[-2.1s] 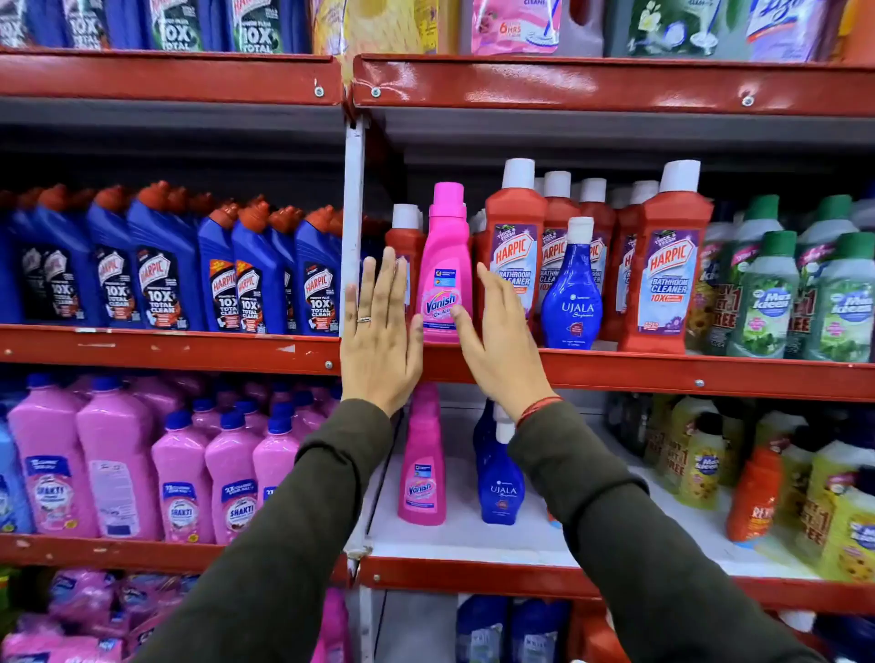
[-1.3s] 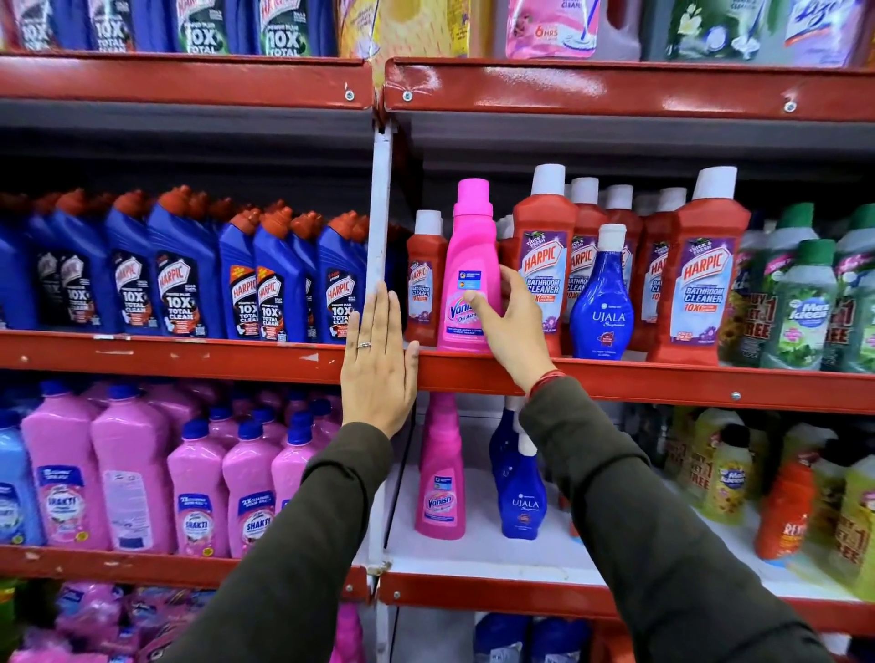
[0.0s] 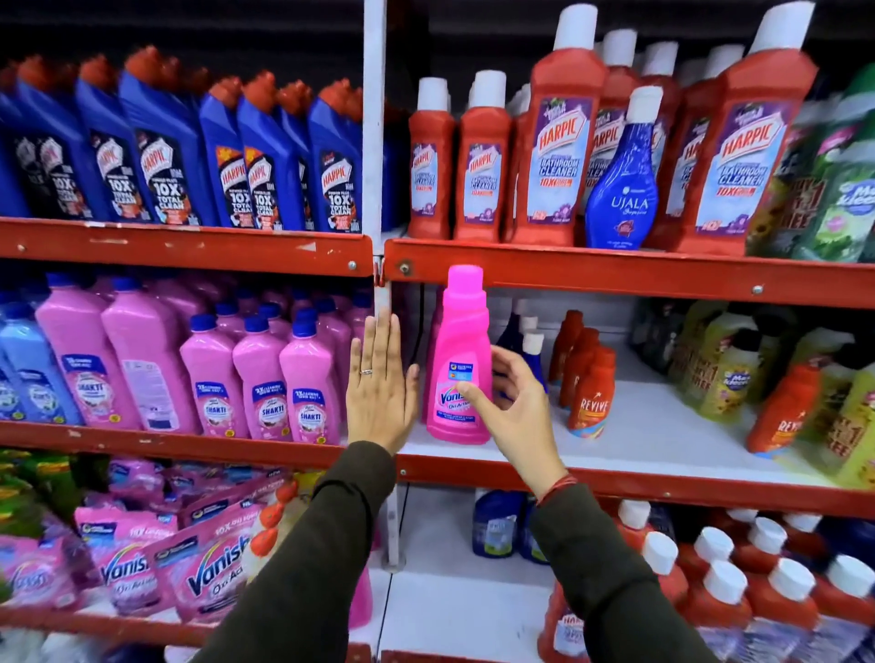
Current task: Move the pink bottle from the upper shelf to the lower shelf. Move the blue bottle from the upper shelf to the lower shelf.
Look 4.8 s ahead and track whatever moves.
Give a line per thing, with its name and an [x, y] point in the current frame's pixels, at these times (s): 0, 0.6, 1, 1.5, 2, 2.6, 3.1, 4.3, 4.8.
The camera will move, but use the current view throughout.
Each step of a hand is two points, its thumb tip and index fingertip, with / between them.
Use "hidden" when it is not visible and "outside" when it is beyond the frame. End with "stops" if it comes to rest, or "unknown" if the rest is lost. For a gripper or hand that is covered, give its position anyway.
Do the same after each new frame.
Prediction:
pink Vanish bottle: [461, 360] [447, 387] stops
blue Ujala bottle: [625, 180] [625, 180] [625, 180] [625, 180] [625, 180] [630, 180] [654, 155] [542, 395] [543, 403]
left hand: [407, 362]/[384, 317] [406, 418]/[382, 382] [407, 421]/[382, 381] [452, 400]/[423, 358] [530, 285]/[506, 232] [542, 234]/[527, 179] [544, 236]/[526, 183] [472, 404]/[449, 361] [473, 425]/[452, 384]
right hand: [460, 386]/[481, 350] [445, 407]/[464, 382] [443, 410]/[463, 383] [495, 399]/[517, 361] [597, 298]/[636, 250] [637, 199]/[640, 175] [661, 168]/[670, 146] [542, 410]/[550, 380] [542, 422]/[553, 397]

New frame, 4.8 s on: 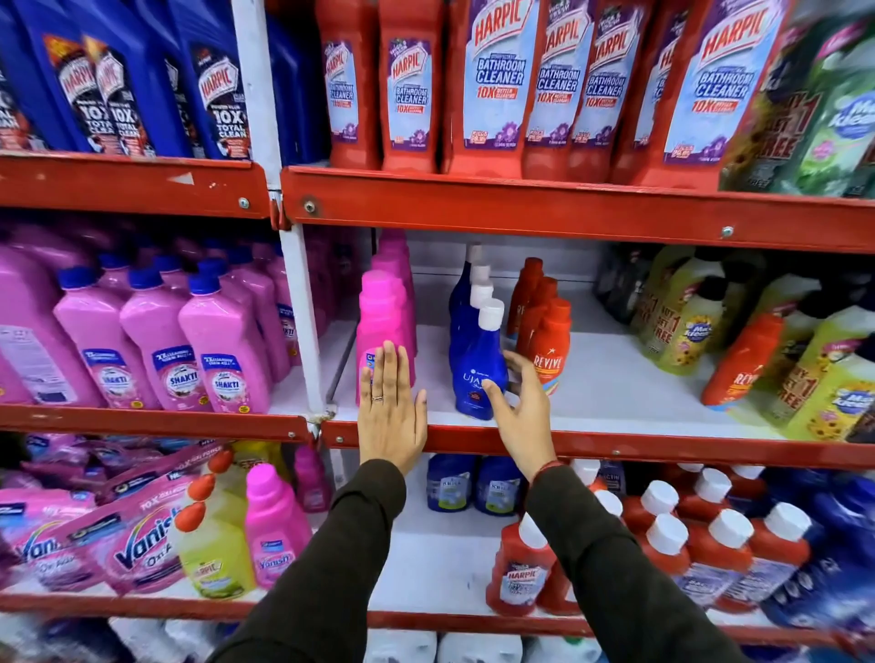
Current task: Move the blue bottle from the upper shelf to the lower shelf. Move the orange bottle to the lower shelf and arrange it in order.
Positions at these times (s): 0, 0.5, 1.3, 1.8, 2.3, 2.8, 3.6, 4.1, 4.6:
orange Revive bottle: [742, 362] [742, 362] [742, 362] [742, 362] [681, 360] [571, 371] [558, 373] stops
left hand: [414, 388]/[387, 345] [415, 387]/[389, 344] [508, 393]/[491, 347] [507, 392]/[491, 346] [506, 392]/[490, 345] [507, 393]/[487, 346] [555, 402]/[534, 353] [559, 372]/[541, 371] [562, 370]/[539, 367]
right hand: [487, 383]/[501, 355] [484, 385]/[498, 353] [665, 365]/[699, 342] [742, 347]/[762, 340] [681, 344]/[711, 336] [566, 351]/[597, 341] [607, 359]/[607, 349] [604, 374]/[568, 372] [603, 376]/[576, 368]

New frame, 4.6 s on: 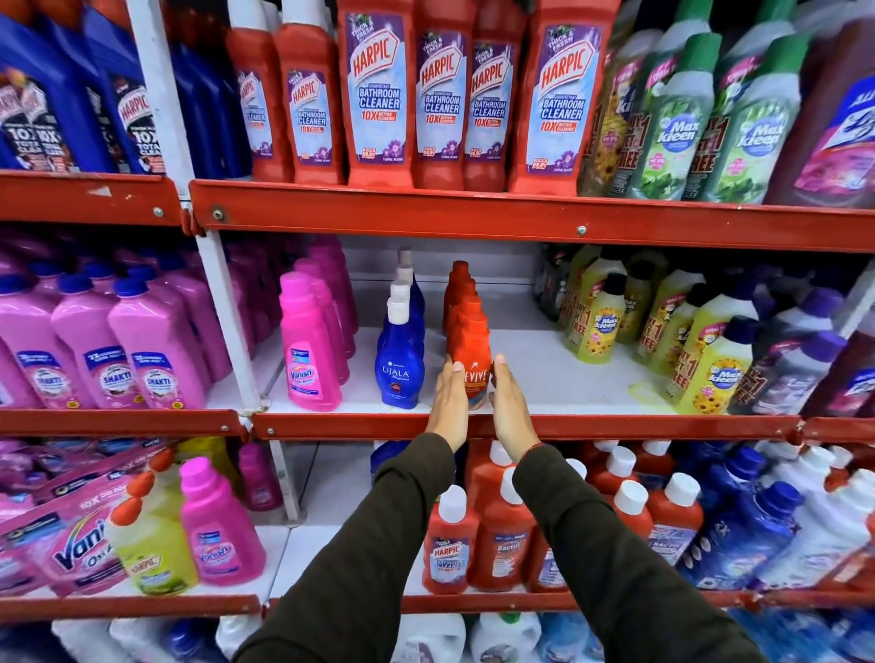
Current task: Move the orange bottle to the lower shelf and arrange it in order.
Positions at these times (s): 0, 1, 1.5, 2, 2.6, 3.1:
left hand: [460, 355]/[456, 358] [361, 351]/[384, 350] [361, 351]/[381, 350] [322, 367]/[348, 356] [273, 352]/[306, 353] [275, 351]/[307, 356]
right hand: [498, 360]/[484, 356] [424, 363]/[407, 361] [416, 362]/[408, 357] [417, 371]/[410, 358] [323, 367]/[315, 368] [321, 366]/[317, 366]

